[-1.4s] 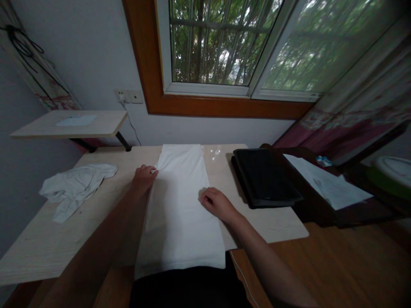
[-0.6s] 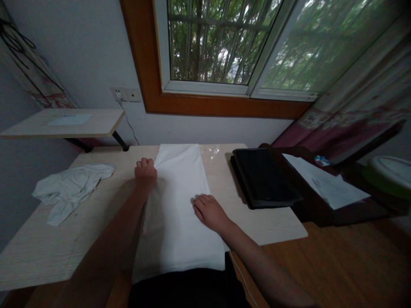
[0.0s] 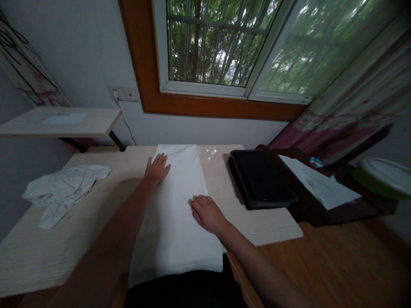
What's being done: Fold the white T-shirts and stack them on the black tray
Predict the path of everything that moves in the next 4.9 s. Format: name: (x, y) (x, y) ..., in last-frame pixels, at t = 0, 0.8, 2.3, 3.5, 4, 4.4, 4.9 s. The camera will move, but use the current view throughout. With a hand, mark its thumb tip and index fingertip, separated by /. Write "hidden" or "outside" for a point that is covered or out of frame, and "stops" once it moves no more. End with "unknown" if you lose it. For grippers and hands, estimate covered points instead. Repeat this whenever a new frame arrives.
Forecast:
white T-shirt: (177, 207) (177, 207) (174, 195) (176, 196) (176, 200) (177, 207) (177, 204)
left hand: (169, 165)/(168, 156) (166, 191)/(169, 178) (159, 193)/(160, 182) (143, 202)/(139, 190) (146, 206)/(144, 194) (142, 241)/(144, 233) (149, 187)/(146, 178)
right hand: (193, 210)/(190, 205) (188, 194)/(184, 184) (192, 188)/(192, 176) (206, 194)/(206, 186) (206, 197)/(202, 192) (214, 227)/(213, 229) (204, 189)/(201, 180)

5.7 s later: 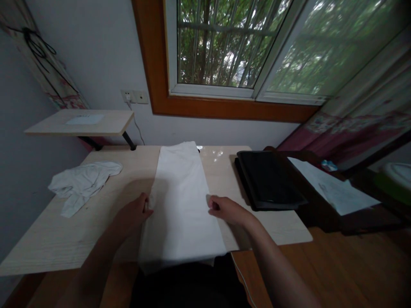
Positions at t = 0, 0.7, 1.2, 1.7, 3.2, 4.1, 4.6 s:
white T-shirt: (180, 204) (181, 201) (181, 201) (181, 210) stops
left hand: (149, 210)/(148, 204) (170, 184)/(170, 174) (163, 184)/(164, 173) (162, 201)/(162, 188) (170, 173)/(174, 166) (163, 175)/(165, 166) (155, 199)/(160, 190)
right hand: (212, 212)/(210, 210) (180, 184)/(181, 173) (196, 176)/(196, 167) (198, 190)/(198, 179) (177, 178)/(176, 167) (201, 176)/(200, 168) (204, 196)/(202, 186)

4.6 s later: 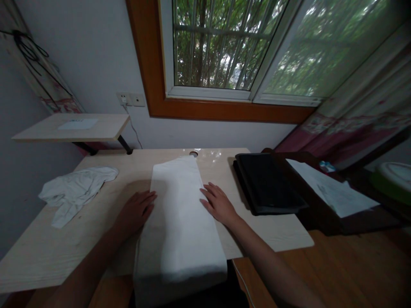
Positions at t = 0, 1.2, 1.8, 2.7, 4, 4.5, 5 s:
white T-shirt: (179, 218) (181, 210) (180, 208) (179, 209) (179, 213) stops
left hand: (152, 205)/(157, 196) (159, 165)/(163, 162) (174, 177)/(176, 168) (157, 189)/(163, 179) (144, 213)/(155, 201) (147, 221)/(159, 214) (151, 238)/(162, 228)
right hand: (203, 201)/(201, 191) (197, 164)/(196, 158) (189, 176)/(188, 167) (205, 194)/(202, 183) (212, 213)/(204, 201) (211, 224)/(201, 219) (211, 234)/(204, 231)

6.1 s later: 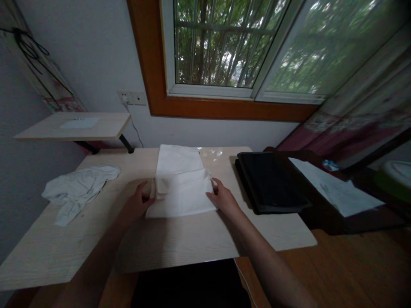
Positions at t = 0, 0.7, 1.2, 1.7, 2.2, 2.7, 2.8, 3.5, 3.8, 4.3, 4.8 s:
white T-shirt: (181, 184) (180, 209) (180, 210) (180, 209) (180, 222) (180, 224) (180, 224) (180, 226) (180, 225) (179, 219) (177, 208)
left hand: (154, 199)/(146, 182) (146, 222)/(148, 199) (152, 207)/(158, 205) (152, 187)/(147, 181) (153, 210)/(150, 187) (153, 195)/(151, 184) (153, 195)/(151, 188) (148, 194)/(145, 192) (153, 197)/(148, 186) (144, 178)/(141, 165) (153, 174)/(147, 165)
right hand: (208, 194)/(211, 180) (216, 212)/(216, 205) (212, 197)/(209, 194) (206, 180)/(209, 171) (206, 204)/(206, 185) (209, 193)/(207, 186) (209, 194)/(207, 187) (209, 190)/(210, 188) (207, 198)/(207, 186) (209, 174)/(211, 162) unknown

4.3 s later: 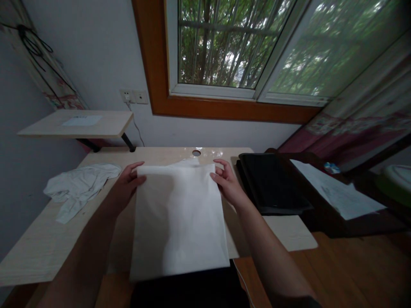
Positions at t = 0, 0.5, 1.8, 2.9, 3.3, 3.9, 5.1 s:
white T-shirt: (180, 218) (177, 208) (177, 203) (176, 202) (178, 213) (178, 211) (175, 180)
left hand: (145, 177)/(143, 164) (154, 172)/(149, 163) (164, 176)/(163, 166) (156, 204)/(144, 185) (154, 205)/(145, 187) (160, 187)/(150, 168) (156, 198)/(144, 174)

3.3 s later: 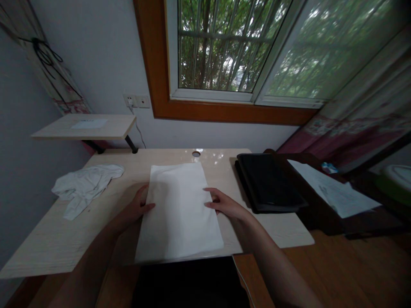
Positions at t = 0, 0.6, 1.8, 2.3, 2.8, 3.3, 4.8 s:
white T-shirt: (179, 210) (179, 209) (176, 179) (179, 192) (180, 201) (181, 203) (183, 214)
left hand: (156, 202)/(147, 186) (161, 185)/(152, 168) (158, 196)/(146, 174) (156, 208)/(146, 185) (160, 216)/(155, 191) (161, 213)/(152, 188) (162, 207)/(156, 185)
right hand: (207, 205)/(205, 191) (197, 185)/(196, 177) (199, 187)/(202, 171) (205, 199)/(205, 183) (207, 206)/(203, 193) (206, 202)/(205, 195) (207, 201)/(202, 188)

